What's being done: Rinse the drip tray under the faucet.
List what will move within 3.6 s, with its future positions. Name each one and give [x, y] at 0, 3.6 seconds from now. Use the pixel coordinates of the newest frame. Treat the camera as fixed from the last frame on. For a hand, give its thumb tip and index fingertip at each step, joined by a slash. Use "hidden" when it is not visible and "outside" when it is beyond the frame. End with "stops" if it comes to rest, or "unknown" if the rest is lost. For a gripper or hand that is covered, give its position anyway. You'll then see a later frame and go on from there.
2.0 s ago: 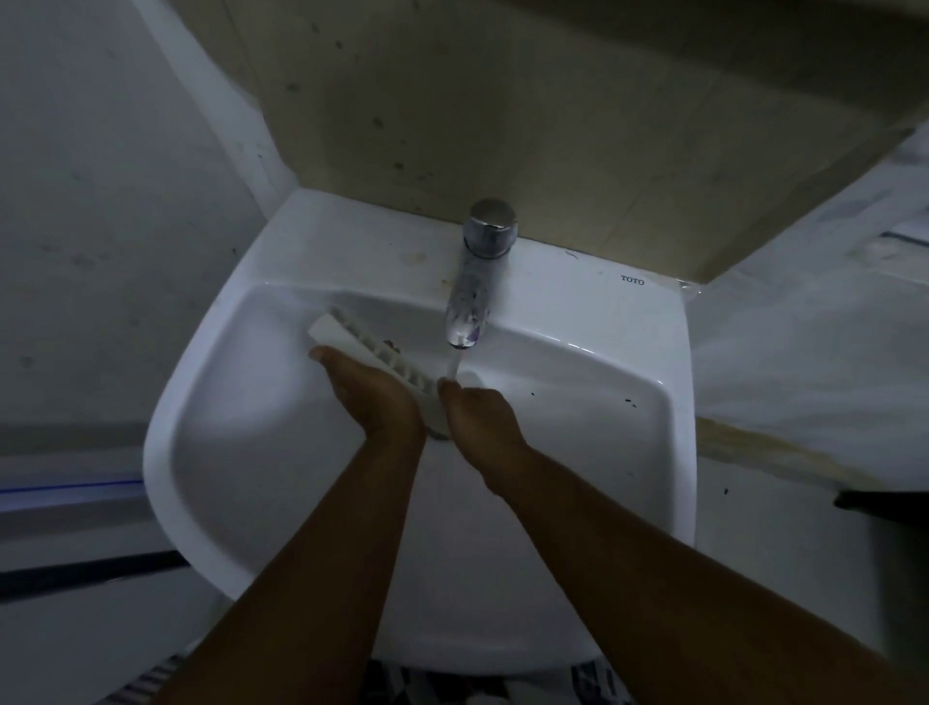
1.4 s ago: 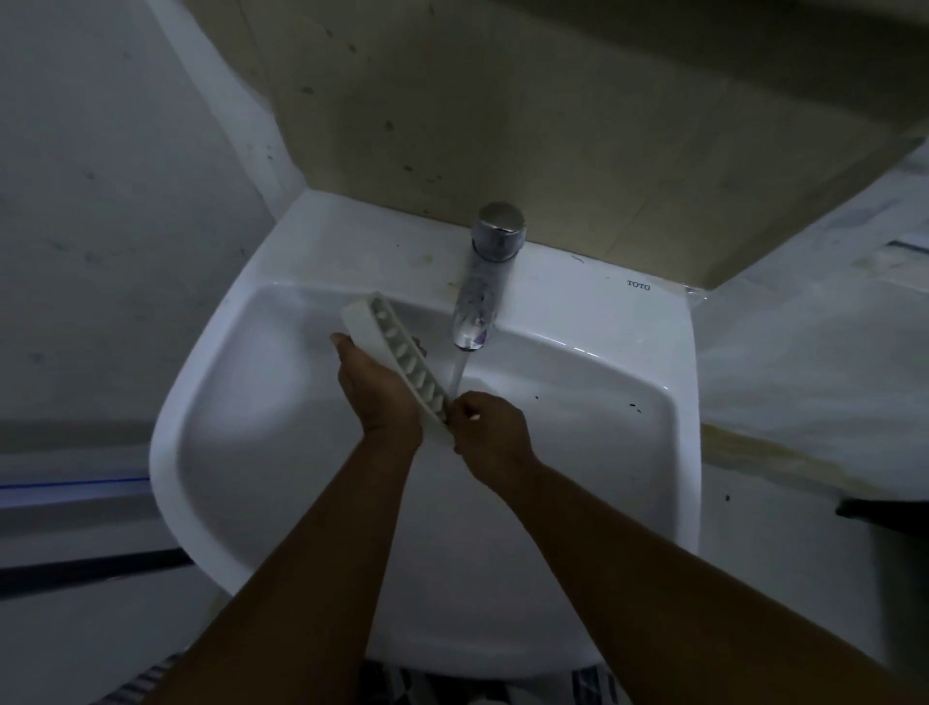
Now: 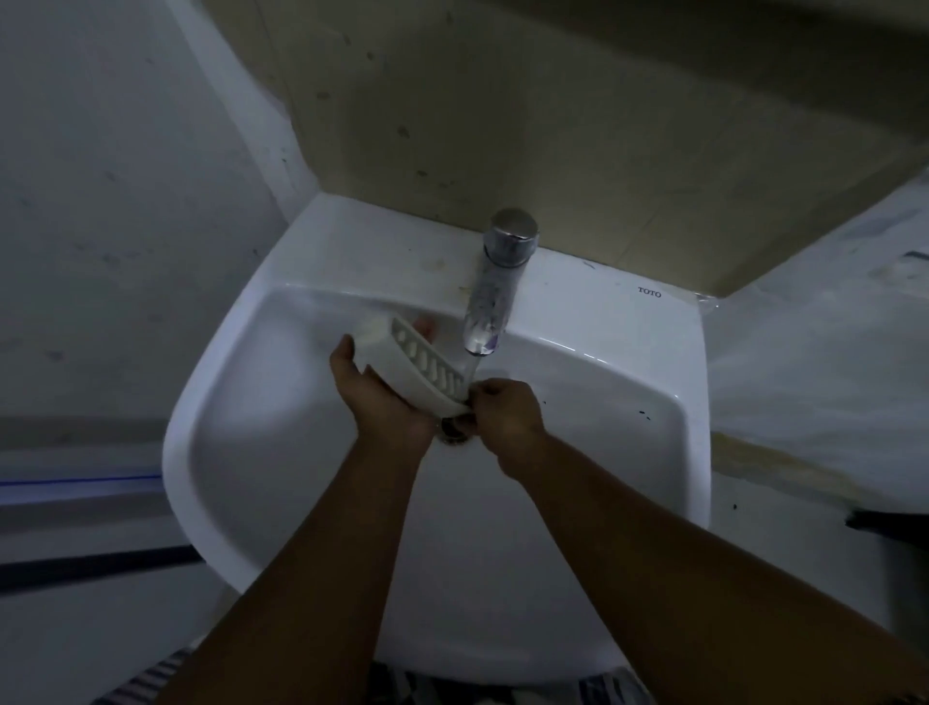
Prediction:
white slotted drip tray: [420, 369] [462, 457]
right hand: [465, 394]/[454, 405] [447, 386]/[447, 414]

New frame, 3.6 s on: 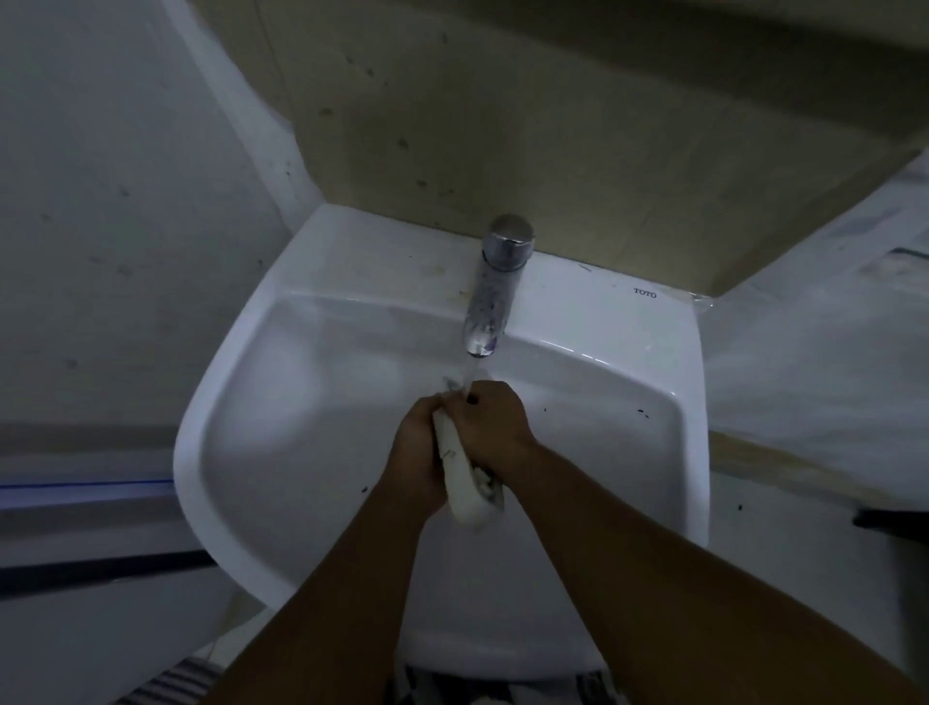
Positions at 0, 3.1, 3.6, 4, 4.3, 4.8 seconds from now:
white slotted drip tray: [464, 458] [451, 479] [441, 473] [436, 477] [433, 479] [433, 485]
right hand: [448, 388]/[448, 415] [457, 380]/[459, 408] [458, 370]/[456, 399] unknown

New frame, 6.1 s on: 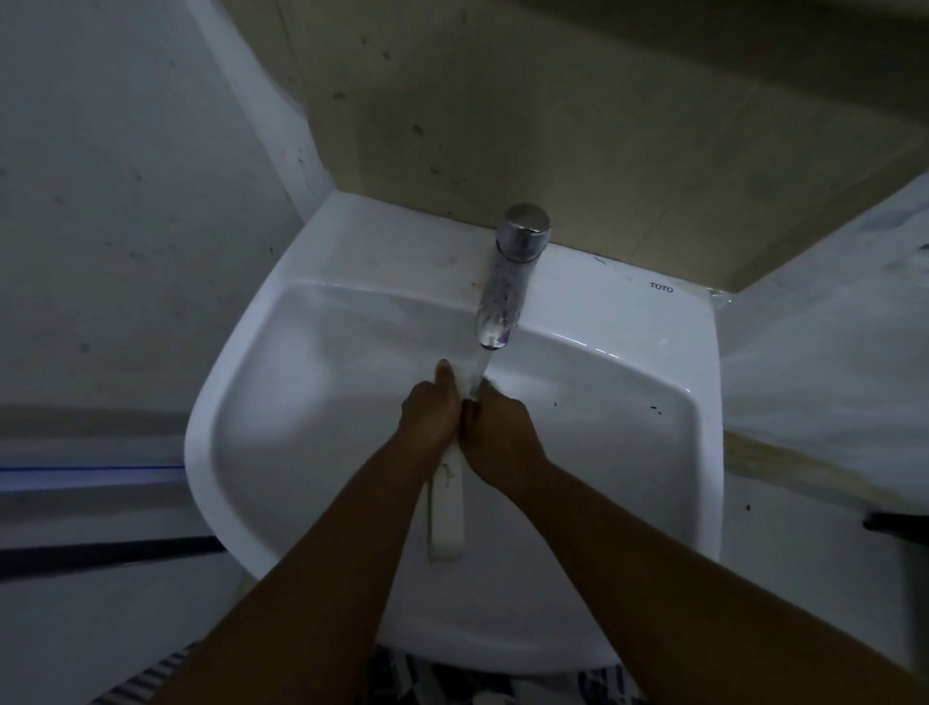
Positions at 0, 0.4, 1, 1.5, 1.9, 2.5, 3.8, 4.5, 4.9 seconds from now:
white slotted drip tray: [447, 480] [484, 455] [477, 445] [479, 427] [463, 401] [473, 401] [436, 393] [465, 399] [473, 413]
left hand: [438, 358]/[448, 393] [448, 360]/[475, 386] [424, 348]/[457, 369] [440, 348]/[490, 365] [404, 340]/[462, 345] [402, 362]/[458, 375] [364, 374]/[432, 362] [398, 391]/[461, 370] [426, 391]/[482, 384]
right hand: [458, 395]/[466, 393] [450, 363]/[459, 391] [466, 355]/[459, 389] [485, 369]/[480, 412] [448, 420]/[479, 374] [491, 408]/[485, 418] [464, 397]/[474, 415] [495, 401]/[494, 392] [494, 405]/[496, 398]

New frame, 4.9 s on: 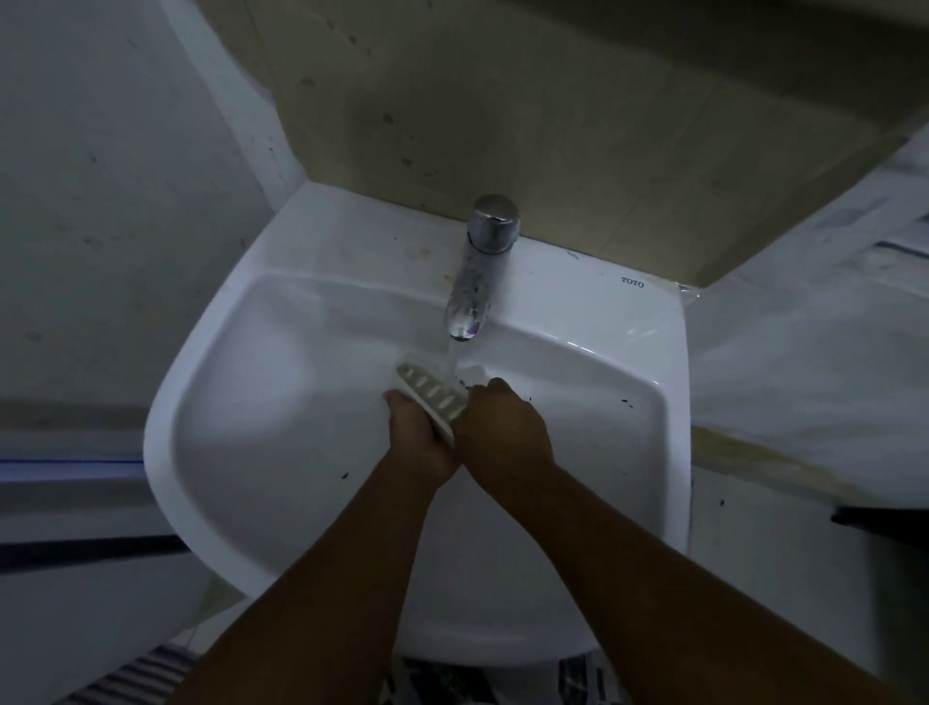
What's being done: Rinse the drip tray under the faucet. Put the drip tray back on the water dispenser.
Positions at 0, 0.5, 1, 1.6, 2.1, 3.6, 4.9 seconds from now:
white slotted drip tray: [447, 407] [443, 417] [428, 411] [422, 415] [400, 391] [433, 403] [568, 471]
left hand: [400, 385]/[456, 378] [414, 346]/[449, 358] [422, 339]/[423, 372] [452, 401]/[405, 388] [407, 422]/[391, 349] [432, 462]/[436, 385] [510, 373]/[520, 375]
right hand: [466, 399]/[470, 392] [438, 378]/[424, 391] [459, 354]/[458, 367] [504, 298]/[517, 193] [484, 342]/[487, 274] [397, 433]/[434, 355] [559, 417]/[567, 370]

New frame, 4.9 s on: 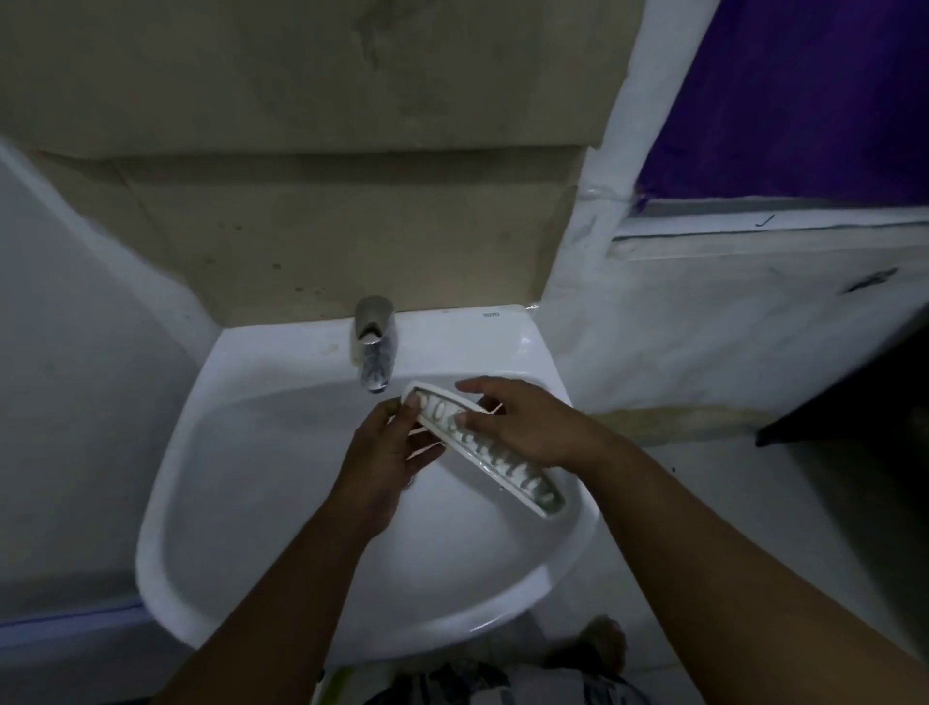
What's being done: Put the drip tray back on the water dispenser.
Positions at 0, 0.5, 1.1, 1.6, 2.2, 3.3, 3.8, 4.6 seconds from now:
white slotted drip tray: [483, 449] [726, 327] outside outside outside outside outside outside
left hand: [417, 398]/[428, 401] [655, 311]/[668, 348] outside outside outside outside stops
right hand: [455, 410]/[455, 382] [773, 317]/[778, 305] outside outside outside outside outside outside

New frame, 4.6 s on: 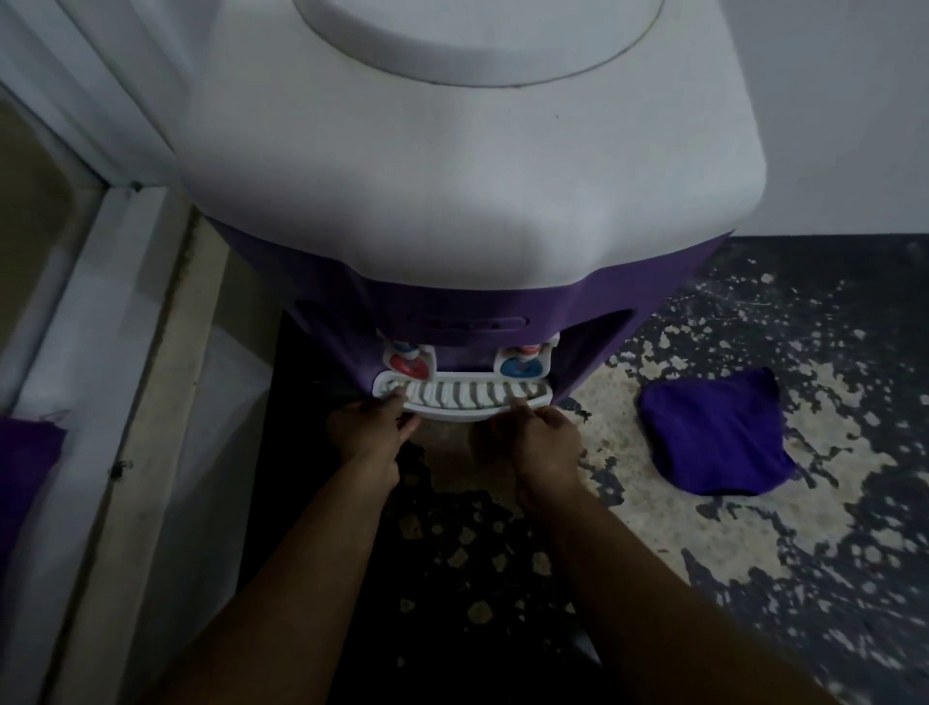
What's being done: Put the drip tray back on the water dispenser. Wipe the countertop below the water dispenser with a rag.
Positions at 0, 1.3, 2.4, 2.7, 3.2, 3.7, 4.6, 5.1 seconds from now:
purple rag: [714, 433] [714, 433] [714, 433] [714, 433] [716, 426] [703, 421] [520, 468] [489, 457]
left hand: [405, 390]/[401, 393] [388, 372]/[390, 401] [391, 388]/[407, 424] [456, 462]/[454, 471] [575, 483]/[551, 456] [571, 483]/[546, 452] [436, 510]/[442, 509] [368, 519]/[344, 565]
right hand: [512, 404]/[504, 406] [542, 377]/[538, 413] [519, 400]/[515, 421] [546, 466]/[538, 463] [670, 446]/[709, 389] [682, 443]/[691, 389] [494, 499]/[504, 453] [460, 479]/[488, 433]

